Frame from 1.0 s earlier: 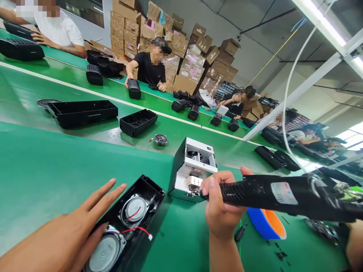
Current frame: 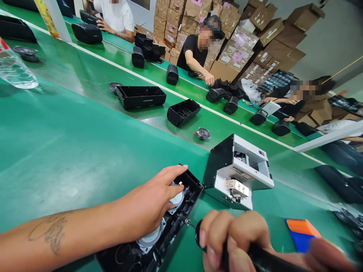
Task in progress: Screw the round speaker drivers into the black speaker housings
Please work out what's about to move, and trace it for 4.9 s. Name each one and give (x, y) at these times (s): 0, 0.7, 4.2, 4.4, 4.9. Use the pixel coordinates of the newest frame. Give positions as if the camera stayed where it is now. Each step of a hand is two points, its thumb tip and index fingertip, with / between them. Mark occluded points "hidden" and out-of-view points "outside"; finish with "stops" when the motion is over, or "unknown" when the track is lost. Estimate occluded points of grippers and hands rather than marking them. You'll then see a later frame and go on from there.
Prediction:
black electric screwdriver: (267, 258) (245, 239) hidden outside outside
black speaker housing: (159, 223) (162, 224) (168, 203) stops
left hand: (169, 200)/(182, 194) (164, 205)/(183, 193) (169, 183)/(176, 175) (171, 188)/(176, 174) (169, 186)/(175, 175)
right hand: (227, 228)/(227, 250) (203, 218)/(246, 216) unknown

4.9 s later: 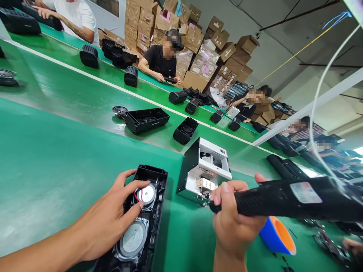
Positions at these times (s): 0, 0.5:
black electric screwdriver: (286, 199) (231, 240)
black speaker housing: (139, 218) (137, 228)
right hand: (223, 182)/(256, 178) (198, 216)/(202, 231)

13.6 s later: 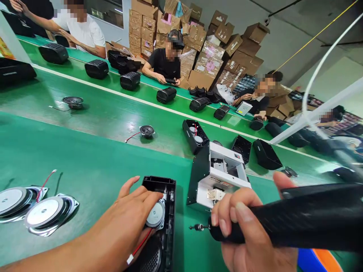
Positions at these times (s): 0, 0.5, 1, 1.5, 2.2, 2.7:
black electric screwdriver: (298, 219) (242, 164) (230, 163) (219, 166) (207, 166) (347, 241)
left hand: (146, 220)/(167, 208) (149, 214)/(164, 206) (145, 212)/(164, 201) (143, 219)/(164, 204) (149, 213)/(163, 207) (146, 212)/(163, 205)
right hand: (235, 193)/(273, 171) (189, 167)/(214, 146) (181, 169)/(205, 149) (176, 172)/(182, 170) (168, 178)/(183, 165) (250, 190)/(298, 176)

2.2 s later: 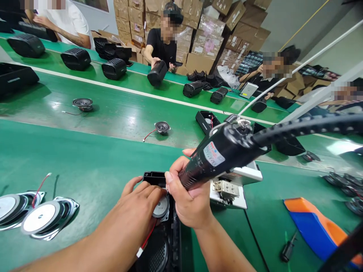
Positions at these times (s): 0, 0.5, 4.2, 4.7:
black electric screwdriver: (211, 157) hidden outside outside
round silver speaker driver: (47, 218) (47, 218) hidden (157, 264)
right hand: (167, 174)/(183, 159) (268, 185)/(342, 164) (254, 241)/(270, 229) (249, 236)/(273, 221)

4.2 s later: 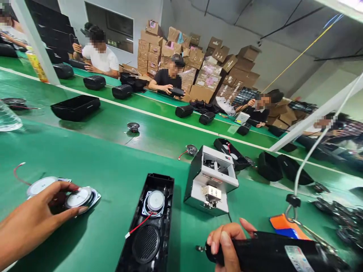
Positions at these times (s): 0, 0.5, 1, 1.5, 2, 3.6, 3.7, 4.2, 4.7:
black electric screwdriver: (275, 253) (272, 243) (308, 217) (291, 188) hidden (228, 209) (228, 205) (195, 202) (309, 230)
black speaker housing: (150, 224) (150, 224) (150, 224) (151, 226) (152, 230) (153, 233) (153, 233) (146, 228) (152, 222)
round silver speaker driver: hidden (148, 262) (149, 247) (148, 246) (149, 247) (151, 245) (151, 245) (145, 247) (151, 232)
right hand: (226, 227)/(239, 220) (222, 221)/(240, 212) (249, 188)/(295, 185) (227, 180)/(252, 172) unknown

